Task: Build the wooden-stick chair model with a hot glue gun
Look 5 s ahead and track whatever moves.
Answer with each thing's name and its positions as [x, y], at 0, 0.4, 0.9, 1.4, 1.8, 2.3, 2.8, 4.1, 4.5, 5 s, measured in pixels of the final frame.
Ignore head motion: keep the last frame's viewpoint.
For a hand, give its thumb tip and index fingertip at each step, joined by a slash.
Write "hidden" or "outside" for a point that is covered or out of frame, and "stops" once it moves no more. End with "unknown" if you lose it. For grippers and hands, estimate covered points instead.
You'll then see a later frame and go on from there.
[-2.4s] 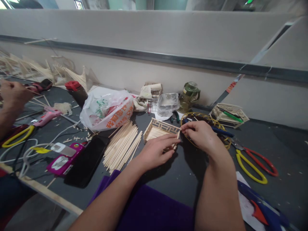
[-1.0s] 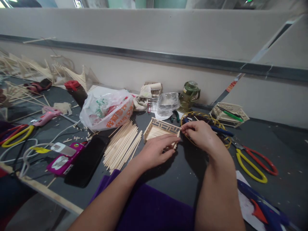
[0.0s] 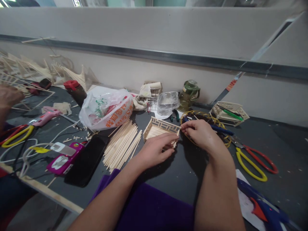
wooden-stick chair model: [162, 130] [160, 131] [158, 131] [160, 131] [163, 135] [163, 135] [168, 136] [164, 128] [162, 127] [160, 125]
left hand: [172, 150]/[181, 138] [167, 150]/[180, 137] [170, 149]/[180, 138] [170, 149]/[182, 138] [161, 138]/[171, 128] [146, 126]/[148, 128] [149, 123]/[150, 128] [154, 126]/[146, 118] [151, 123]/[145, 120] [148, 122]/[148, 126]
right hand: [188, 130]/[179, 131] [189, 130]/[180, 130] [188, 130]/[179, 130] [189, 130]/[180, 130] [191, 129]/[183, 129] [186, 135]/[183, 136] [188, 139]/[185, 141] [181, 138]/[182, 139] [177, 140]/[178, 140] [171, 141]/[170, 139]

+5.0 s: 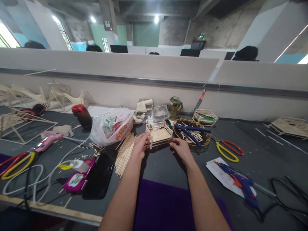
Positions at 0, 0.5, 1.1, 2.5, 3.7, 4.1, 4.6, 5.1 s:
left hand: [152, 131]/[151, 135] [148, 130]/[148, 134] [149, 133]/[145, 133] [144, 127]/[149, 131] [143, 130]/[152, 133] [143, 130]/[152, 133] stops
right hand: [170, 144]/[169, 143] [171, 141]/[172, 142] [174, 145]/[172, 144] [171, 133]/[168, 136] stops

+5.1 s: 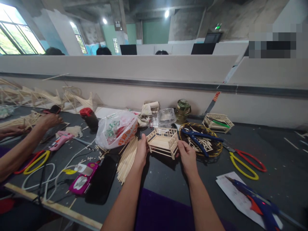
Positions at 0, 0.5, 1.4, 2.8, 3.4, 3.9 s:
wooden-stick chair model: [163, 142] [167, 143] [165, 147] [168, 140] [158, 137] [156, 137]
left hand: [145, 133]/[154, 136] [152, 137]/[150, 130] [151, 137]/[151, 129] [162, 143]/[162, 138] [151, 138]/[154, 135] [151, 137]/[151, 136]
right hand: [178, 142]/[175, 143] [176, 146]/[174, 141] [173, 147]/[169, 146] [176, 145]/[175, 145] [175, 144]/[174, 144] [167, 147]/[165, 147]

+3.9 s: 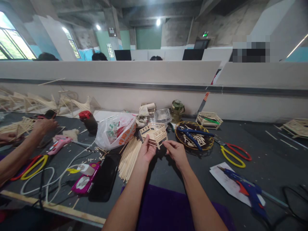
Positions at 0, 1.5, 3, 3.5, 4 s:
left hand: [149, 136]/[150, 134] [150, 137]/[149, 138] [151, 138]/[156, 136] [153, 136]/[153, 134] [158, 136]/[155, 134]
right hand: [165, 143]/[163, 144] [176, 139]/[180, 136] [173, 139]/[170, 144] [180, 138]/[179, 139] [211, 157]/[210, 159]

